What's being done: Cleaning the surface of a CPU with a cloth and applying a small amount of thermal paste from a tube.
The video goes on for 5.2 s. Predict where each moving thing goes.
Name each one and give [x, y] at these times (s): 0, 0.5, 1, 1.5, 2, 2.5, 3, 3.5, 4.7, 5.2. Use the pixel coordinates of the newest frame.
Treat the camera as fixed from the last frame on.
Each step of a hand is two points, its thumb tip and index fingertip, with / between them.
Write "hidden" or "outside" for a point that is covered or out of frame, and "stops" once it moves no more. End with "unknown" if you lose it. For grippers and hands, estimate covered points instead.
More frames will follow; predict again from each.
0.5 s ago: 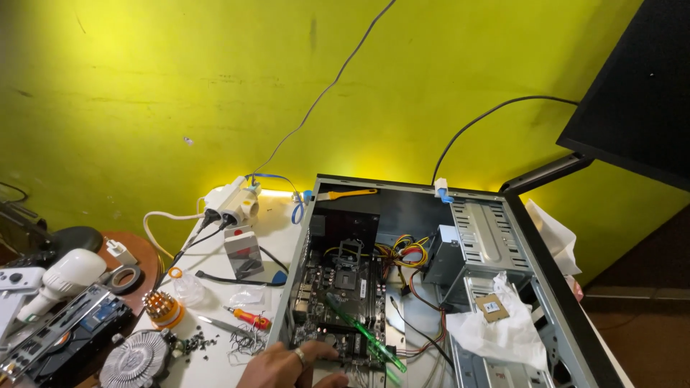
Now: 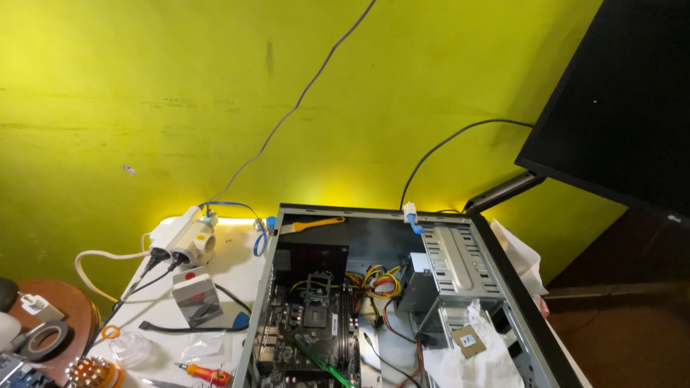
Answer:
square CPU chip: [468, 342] [476, 346] [477, 330] [478, 311] [416, 277] [383, 272] [363, 267] [400, 258] hidden [403, 263]
white cleaning cloth: [474, 364] [474, 364] [479, 385] [466, 352] [402, 302] [395, 291] [413, 291] [419, 256] [427, 272] [443, 265]
right hand: [547, 352]/[533, 332] [457, 349]/[467, 322] [476, 322]/[470, 316] [494, 305]/[467, 290] [426, 274]/[420, 251] [394, 293]/[396, 253] [412, 294]/[405, 272] [410, 250]/[408, 236] [414, 260]/[411, 252] [441, 248]/[446, 234]

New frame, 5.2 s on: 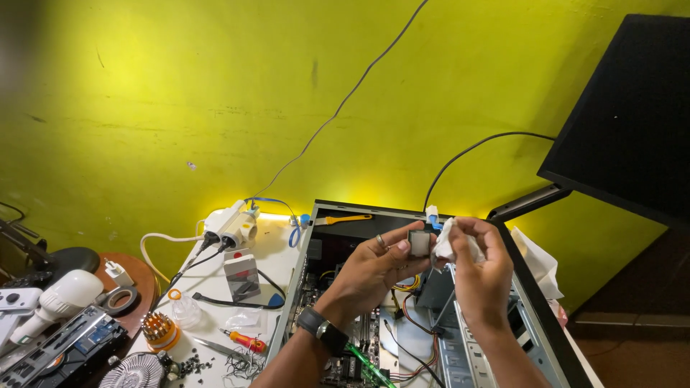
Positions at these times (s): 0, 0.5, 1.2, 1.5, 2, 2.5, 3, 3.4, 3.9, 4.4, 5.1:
square CPU chip: [419, 242] [411, 235] [417, 241] [420, 244] [421, 251] [409, 241] [415, 240] [418, 243] [407, 240] [418, 242] [407, 237]
white cleaning cloth: [453, 244] [443, 247] [442, 247] [452, 251] [452, 255] [450, 250] [440, 256] [449, 255] [446, 255] stops
left hand: [408, 245]/[423, 227] [398, 238]/[412, 219] [410, 246]/[424, 225] [414, 254]/[425, 227] [415, 259]/[430, 234] [402, 240]/[413, 228] [415, 246]/[425, 230] [417, 248]/[429, 231] [404, 238]/[411, 220] [412, 247]/[421, 224] [412, 247]/[407, 224]
right hand: [452, 231]/[458, 222] [446, 248]/[444, 238] [430, 234]/[433, 225] [433, 240]/[431, 235] [432, 249]/[432, 242] [443, 239]/[439, 233] [428, 248]/[429, 246] [435, 249]/[435, 239] [437, 245]/[436, 231] [426, 257]/[427, 245] [431, 247]/[431, 242]

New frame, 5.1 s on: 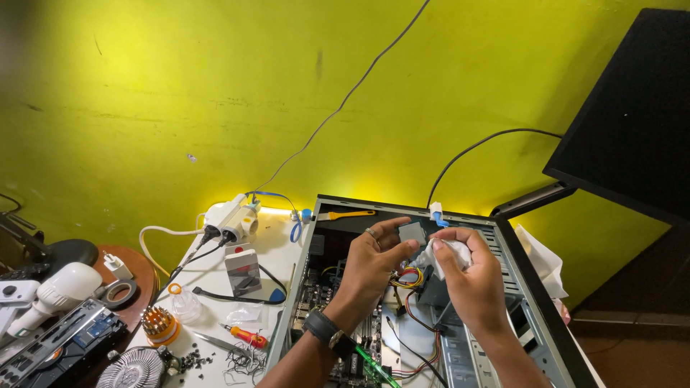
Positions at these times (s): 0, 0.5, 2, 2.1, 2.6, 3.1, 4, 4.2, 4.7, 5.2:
left hand: [417, 245]/[411, 221] [423, 253]/[427, 230] [424, 252]/[427, 232] [423, 250]/[427, 230] [423, 247]/[425, 226] [420, 247]/[423, 220] [419, 246]/[415, 211] [420, 244]/[415, 235] [420, 247]/[424, 227] [413, 239]/[419, 211]

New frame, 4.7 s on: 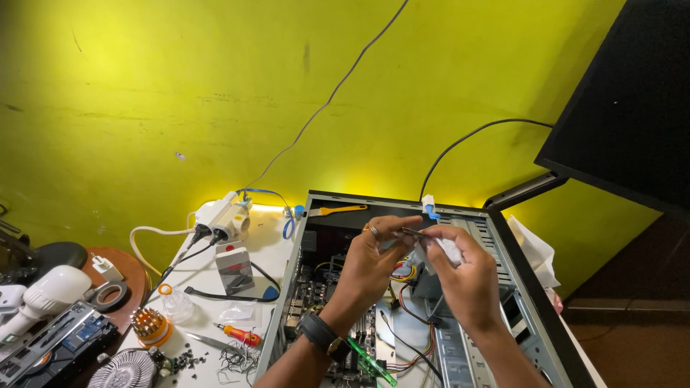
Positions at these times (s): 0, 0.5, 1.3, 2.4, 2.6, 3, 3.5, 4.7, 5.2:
square CPU chip: [414, 234] [411, 223] [416, 243] [422, 262] [420, 259] [402, 243] [412, 235] [418, 251] [414, 249]
left hand: [412, 241]/[415, 220] [405, 233]/[411, 205] [406, 244]/[424, 230] [413, 252]/[433, 253] [413, 247]/[432, 251] [414, 254]/[402, 223] [408, 237]/[410, 218] [419, 250]/[425, 235] [415, 248]/[422, 235]

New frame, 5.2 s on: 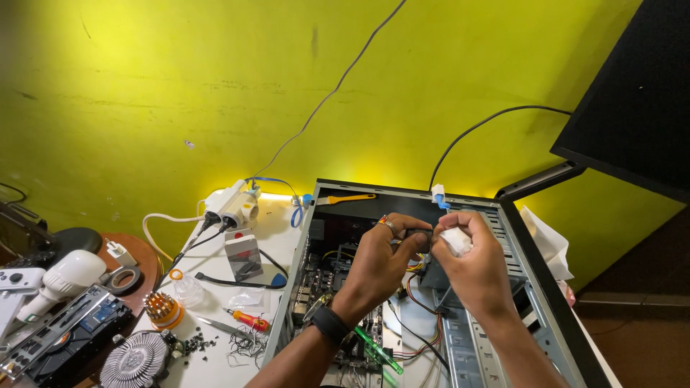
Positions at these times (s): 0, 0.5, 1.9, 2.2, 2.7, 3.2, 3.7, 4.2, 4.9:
square CPU chip: [422, 237] [407, 225] [426, 233] [425, 234] [427, 236] [420, 231] [425, 236] [416, 226] [416, 227]
left hand: [423, 236]/[431, 223] [407, 221]/[411, 210] [427, 240]/[426, 222] [422, 238]/[428, 224] [422, 235]/[427, 221] [418, 229]/[418, 218] [427, 239]/[428, 224] [412, 221]/[413, 213] [416, 225]/[414, 213]
right hand: [435, 241]/[440, 224] [433, 243]/[436, 223] [443, 234]/[445, 220] [438, 239]/[440, 226] [439, 242]/[442, 226] [444, 226]/[446, 217] [440, 237]/[434, 232] [453, 211]/[455, 213] [431, 240]/[434, 229]

